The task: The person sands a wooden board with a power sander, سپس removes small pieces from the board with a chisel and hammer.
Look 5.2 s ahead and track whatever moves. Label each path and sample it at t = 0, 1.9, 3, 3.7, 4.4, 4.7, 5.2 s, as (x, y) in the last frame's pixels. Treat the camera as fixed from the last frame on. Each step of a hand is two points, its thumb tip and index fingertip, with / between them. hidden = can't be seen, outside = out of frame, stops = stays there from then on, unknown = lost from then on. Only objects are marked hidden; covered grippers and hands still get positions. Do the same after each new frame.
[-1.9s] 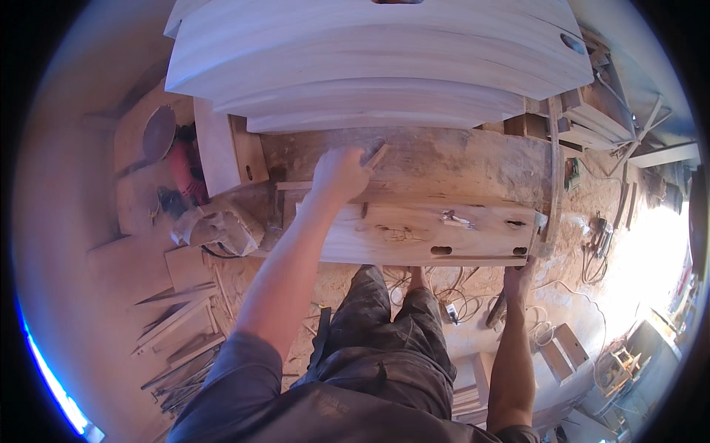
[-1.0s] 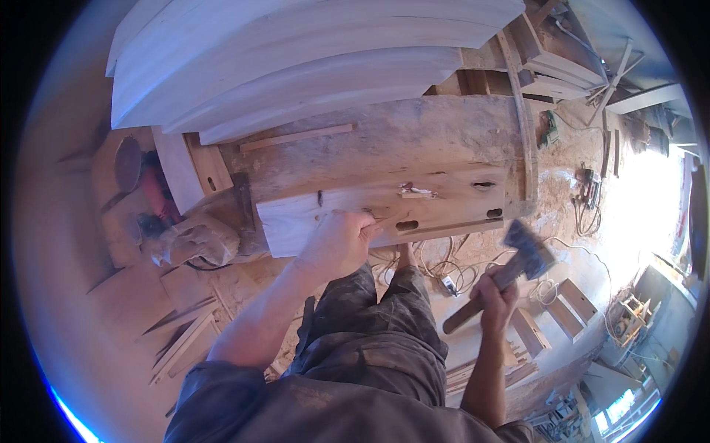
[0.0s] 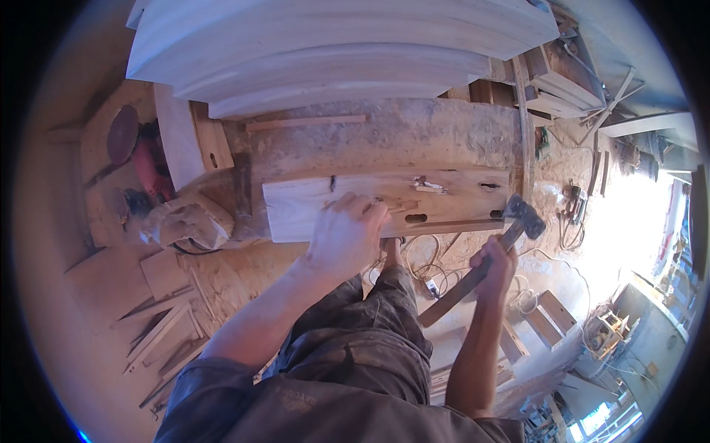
hatchet with wooden handle: (494, 255) (460, 254) (488, 295) (498, 253) (480, 282) (489, 272) (495, 225)
short wooden strip: (393, 210) (326, 138) stops
left hand: (381, 221)/(380, 215) (445, 210)/(446, 182) (505, 186)/(512, 174) (517, 187)/(515, 174) (511, 200)/(512, 193) (513, 191)/(514, 183) (526, 182)/(527, 177)
right hand: (490, 241)/(491, 240) (445, 270)/(460, 264) (481, 293)/(485, 294) (497, 258)/(504, 254) (473, 287)/(478, 284) (484, 279)/(491, 274) (495, 239)/(502, 234)

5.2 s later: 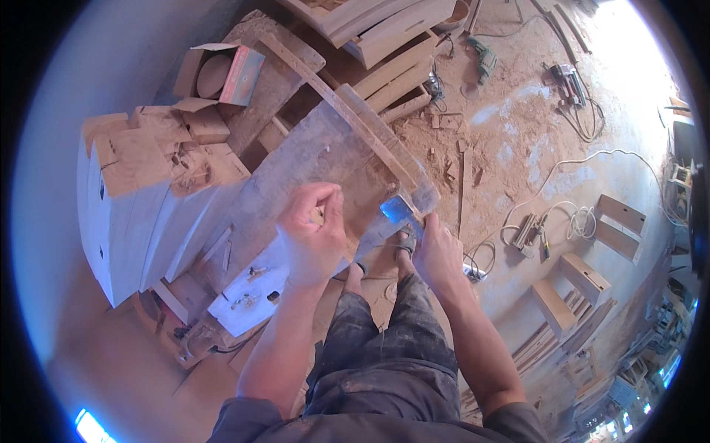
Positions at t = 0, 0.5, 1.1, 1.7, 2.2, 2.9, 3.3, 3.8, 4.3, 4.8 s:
hatchet with wooden handle: (413, 225) (450, 268) (386, 213) (387, 233) stops
small wood sliver: hidden hidden (363, 208) (316, 281) (266, 324) (255, 308) (266, 313) (269, 306) (271, 300) (270, 300)
left hand: (338, 199)/(336, 194) (402, 191)/(400, 174) (363, 208)/(356, 188) (303, 285)/(297, 279) (266, 316)/(262, 308) (254, 312)/(247, 310) (258, 314)/(251, 316) (266, 300)/(264, 299) (263, 302)/(258, 299) (262, 305)/(259, 308)
right hand: (419, 242)/(428, 229) (437, 265)/(441, 266) (378, 222)/(388, 207) (320, 286)/(322, 285) (265, 335)/(270, 333) (264, 320)/(261, 312) (274, 320)/(273, 318) (283, 299)/(281, 297) (280, 300)/(280, 296) (278, 294)/(280, 296)

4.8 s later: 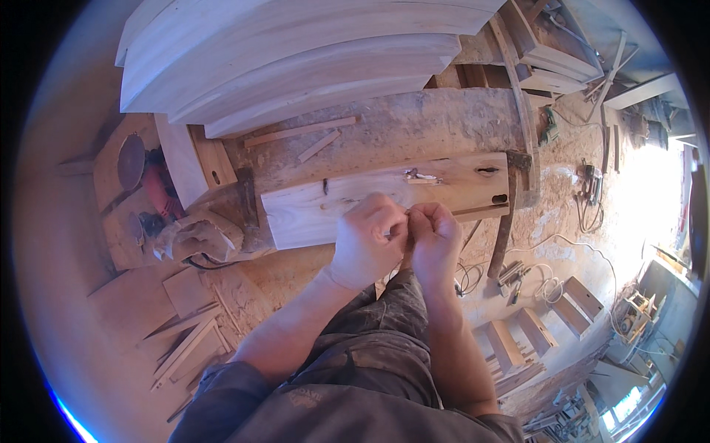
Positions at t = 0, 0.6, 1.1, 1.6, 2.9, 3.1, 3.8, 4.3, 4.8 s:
small wood sliver: (407, 213) (395, 209) (392, 178) (410, 173) (360, 200) (299, 220) (165, 269) (193, 284) (230, 289)
flat wooden glue spreader: hidden hidden hidden hidden hidden hidden (236, 227) (252, 236) (413, 187)
left hand: (400, 214)/(399, 216) (387, 206)/(385, 209) (389, 184)/(382, 189) (406, 174)/(400, 175) (356, 192)/(348, 186) (319, 238)/(312, 230) (165, 273)/(160, 271) (186, 283)/(181, 280) (220, 286)/(212, 281)
right hand: (413, 210)/(411, 214) (399, 215)/(397, 213) (399, 236)/(406, 244) (409, 266)/(412, 267) (466, 263)/(468, 251) (446, 248)/(442, 236) (252, 237)/(238, 230) (260, 224)/(261, 225) (460, 195)/(451, 192)

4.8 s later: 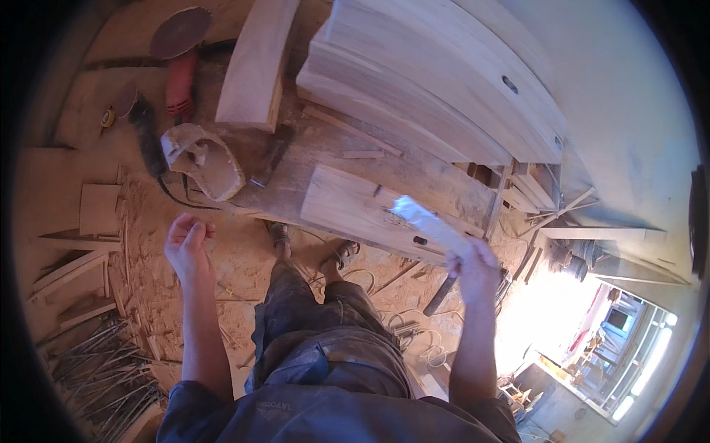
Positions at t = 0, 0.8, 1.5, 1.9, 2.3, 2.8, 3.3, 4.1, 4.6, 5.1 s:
hatchet with wooden handle: (453, 277) (453, 277) (453, 277) (453, 277) (453, 277) (453, 277) (453, 277) (452, 279) (468, 287) (457, 271)
small wood sliver: (210, 231) (258, 252) (202, 227) (210, 200) (329, 209) (430, 218) stops
flat wooden glue spreader: (430, 225) (458, 216) (313, 193) (245, 181) stops
left hand: (199, 222)/(193, 213) (245, 244)/(238, 234) (200, 222)/(193, 213) (214, 209)/(205, 192) (339, 227)/(340, 215) (367, 188)/(372, 173) (368, 187)/(371, 176) (371, 187)/(372, 176) (425, 214)/(417, 210) (422, 215)/(416, 210)
right hand: (464, 244)/(456, 240) (498, 235)/(490, 220) (361, 217)/(352, 197) (247, 204)/(246, 187) (384, 235)/(382, 232) (435, 219)/(432, 221) (425, 217)/(432, 222) (439, 287)/(445, 283) (453, 284)/(458, 283) (447, 262)/(446, 262)

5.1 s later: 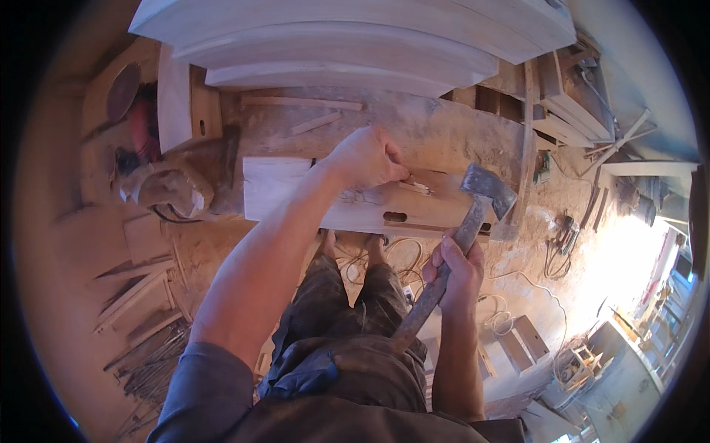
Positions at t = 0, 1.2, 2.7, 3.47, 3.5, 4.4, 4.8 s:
hatchet with wooden handle: (461, 246) (446, 229) (472, 193) (475, 193) (475, 191) (442, 262) (381, 258)
left hand: (402, 174)/(395, 168) (390, 158)/(386, 152) (359, 155)/(350, 159) (354, 152)/(345, 155) (355, 153)/(346, 157) (390, 187)/(379, 155) (396, 184)/(393, 162)
right hand: (445, 236)/(447, 234) (419, 235)/(432, 230) (481, 216)/(487, 198) (485, 204)/(487, 184) (485, 207)/(487, 187) (434, 279)/(445, 268) (384, 277)/(399, 258)

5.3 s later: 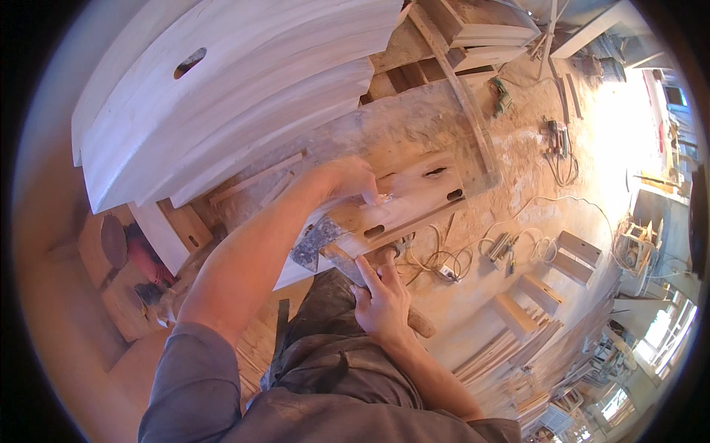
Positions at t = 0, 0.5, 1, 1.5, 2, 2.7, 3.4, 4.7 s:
hatchet with wooden handle: (351, 269) (367, 261) (377, 271) (450, 278) (446, 287) (447, 287) (452, 283) (383, 254)
left hand: (375, 207)/(370, 176) (373, 202)/(367, 170) (371, 198)/(363, 162) (361, 205)/(363, 202) (360, 207)/(358, 213) (358, 209)/(361, 208) (355, 208)/(359, 212) (292, 209)/(289, 202)
right hand: (363, 288)/(367, 256) (366, 282)/(377, 255) (381, 293)/(390, 267) (447, 284)/(449, 267) (437, 293)/(443, 278) (437, 293)/(445, 278) (444, 284)/(450, 273) (384, 281)/(394, 257)

